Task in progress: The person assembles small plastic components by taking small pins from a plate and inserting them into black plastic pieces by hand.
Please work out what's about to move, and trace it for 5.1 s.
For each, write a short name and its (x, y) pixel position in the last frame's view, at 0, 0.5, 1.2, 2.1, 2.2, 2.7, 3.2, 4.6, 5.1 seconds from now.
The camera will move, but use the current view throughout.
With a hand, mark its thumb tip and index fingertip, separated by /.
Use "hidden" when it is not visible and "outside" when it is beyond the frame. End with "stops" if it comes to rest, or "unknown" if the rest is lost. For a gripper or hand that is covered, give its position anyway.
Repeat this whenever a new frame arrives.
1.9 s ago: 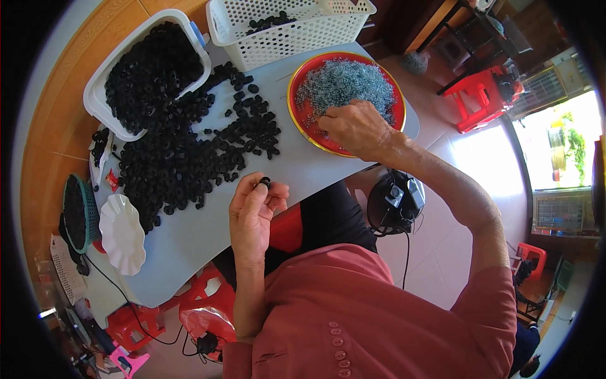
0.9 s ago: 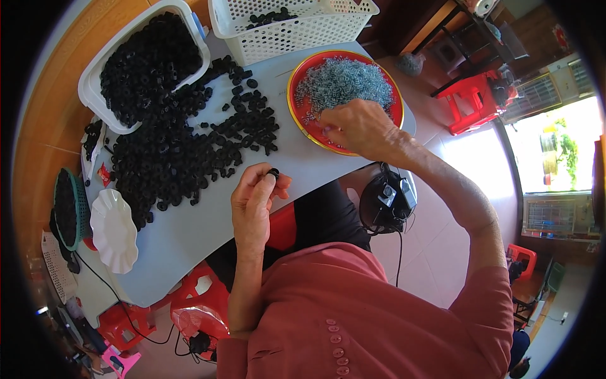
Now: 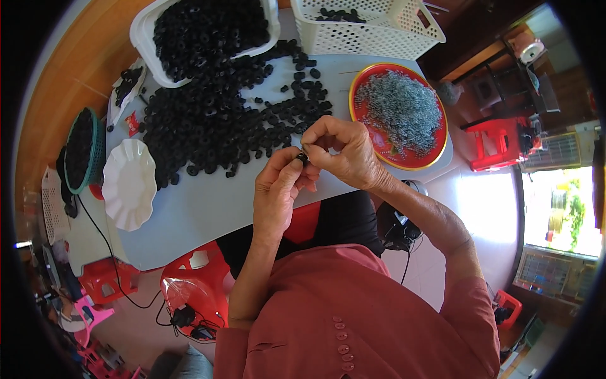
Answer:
small black plastic piece: (302, 158) (287, 159) (269, 169) (270, 163) (271, 162) (271, 162) (274, 162) (268, 156) (268, 151)
small black plastic piece: hidden hidden (258, 98) (272, 160) (274, 159) (274, 160) (276, 159) (273, 156) (274, 153)
small metal pin: (303, 151) (286, 156) hidden hidden hidden hidden hidden hidden hidden
left hand: (293, 161)/(305, 151) (284, 160)/(292, 152) (271, 175)/(274, 164) (265, 165)/(274, 156) (266, 164)/(276, 157) (271, 163)/(278, 158) (272, 165)/(281, 159) (271, 156)/(279, 152) (258, 157)/(269, 148)
right hand: (309, 147)/(309, 145) (294, 157)/(293, 151) (265, 100)/(256, 95) (278, 155)/(270, 154) (279, 153)/(270, 154) (283, 156)/(273, 155) (284, 157)/(275, 155) (278, 149)/(278, 149) (276, 164)/(267, 138)

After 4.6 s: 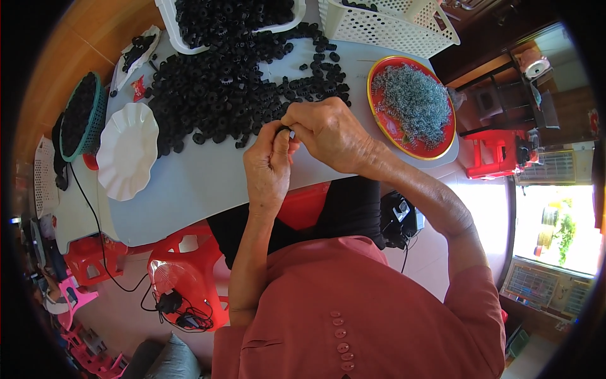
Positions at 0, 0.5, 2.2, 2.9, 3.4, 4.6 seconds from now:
small black plastic piece: hidden hidden (283, 56) (275, 110) (291, 135) (328, 145)
left hand: (286, 130)/(293, 127) (272, 129)/(283, 122) (290, 149)/(297, 142) (262, 116)/(279, 107) (286, 138)/(297, 131) (329, 147)/(336, 143)
right hand: (294, 122)/(294, 123) (290, 139)/(284, 112) (288, 61)/(286, 50) (278, 120)/(272, 107) (390, 116)/(390, 113) (349, 140)/(341, 136)

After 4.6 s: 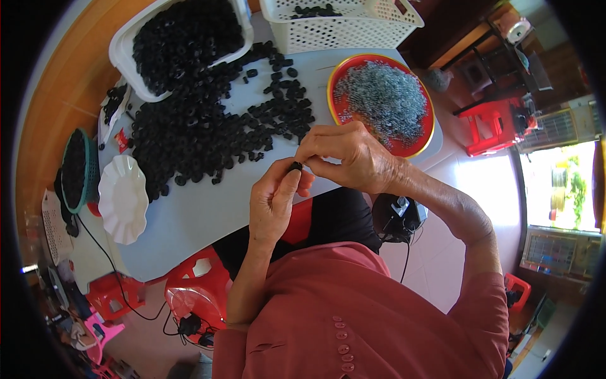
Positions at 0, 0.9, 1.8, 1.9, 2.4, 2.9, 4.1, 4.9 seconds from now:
small black plastic piece: (295, 167) (250, 170) (245, 167) (245, 167) (246, 167) (250, 168) (257, 162) (258, 151)
small black plastic piece: hidden (248, 78) (248, 156) (247, 162) (249, 165) (252, 165) (260, 159) (262, 147)
left hand: (295, 169)/(304, 162) (250, 176)/(255, 164) (242, 173)/(248, 160) (242, 172)/(250, 159) (244, 171)/(254, 161) (246, 170)/(257, 163) (259, 166)/(268, 160) (260, 156)/(269, 156)
right hand: (312, 161)/(303, 158) (246, 80)/(244, 73) (252, 151)/(244, 149) (255, 161)/(243, 161) (255, 162)/(247, 162) (259, 163)/(248, 163) (265, 152)/(261, 156) (266, 143)/(259, 149)

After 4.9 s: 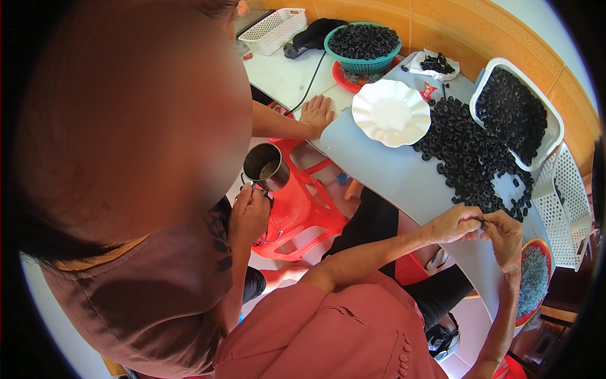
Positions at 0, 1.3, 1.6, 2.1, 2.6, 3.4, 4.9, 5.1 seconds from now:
small black plastic piece: (480, 221) (481, 224) (472, 216) (474, 218) (471, 208) (474, 206) hidden hidden
small black plastic piece: (484, 223) (484, 226) (474, 217) (477, 220) (474, 210) (476, 207) hidden hidden
left hand: (479, 224)/(478, 230) (478, 226)/(479, 232) (469, 218)/(473, 222) (472, 218)/(475, 222) (470, 209)/(475, 210) (471, 207)/(475, 210) (462, 211)/(456, 208) (459, 213)/(457, 207)
right hand: (487, 224)/(483, 221) (487, 227)/(483, 224) (482, 220)/(477, 218) (484, 221)/(480, 220) (483, 209)/(479, 210) (484, 210)/(477, 207) (456, 196)/(447, 191) (456, 196)/(443, 195)

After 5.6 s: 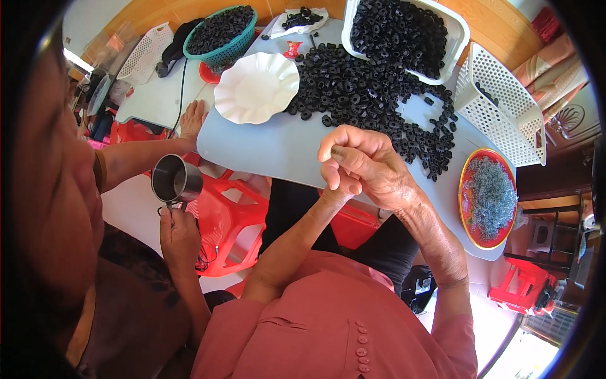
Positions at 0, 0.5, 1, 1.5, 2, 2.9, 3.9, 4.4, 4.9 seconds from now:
small black plastic piece: hidden (373, 134) (377, 138) (378, 139) (374, 146) hidden hidden hidden hidden
small black plastic piece: hidden (375, 136) (381, 141) (380, 142) (376, 149) hidden hidden hidden hidden
left hand: (361, 150)/(363, 147) (367, 136)/(375, 130) (369, 141)/(379, 136) (370, 138)/(382, 140) (366, 140)/(377, 150) (387, 149)/(392, 157) (461, 186)/(478, 185) (462, 159)/(464, 161) (369, 170)/(380, 166)
right hand: (334, 150)/(319, 158) (400, 134)/(400, 114) (373, 154)/(376, 121) (378, 151)/(381, 126) (370, 160)/(376, 135) (497, 77)/(507, 66) (383, 204)/(384, 198) (375, 204)/(378, 197) (386, 205)/(387, 200)

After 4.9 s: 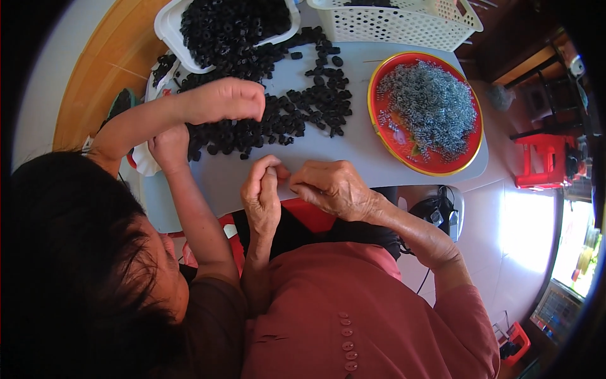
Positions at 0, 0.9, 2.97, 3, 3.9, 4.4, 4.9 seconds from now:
left hand: (269, 169)/(277, 158) (273, 172)/(281, 166) (285, 168)/(287, 162) (286, 168)/(287, 162) (280, 171)/(283, 164) (285, 169)/(287, 162) (287, 170)/(287, 162)

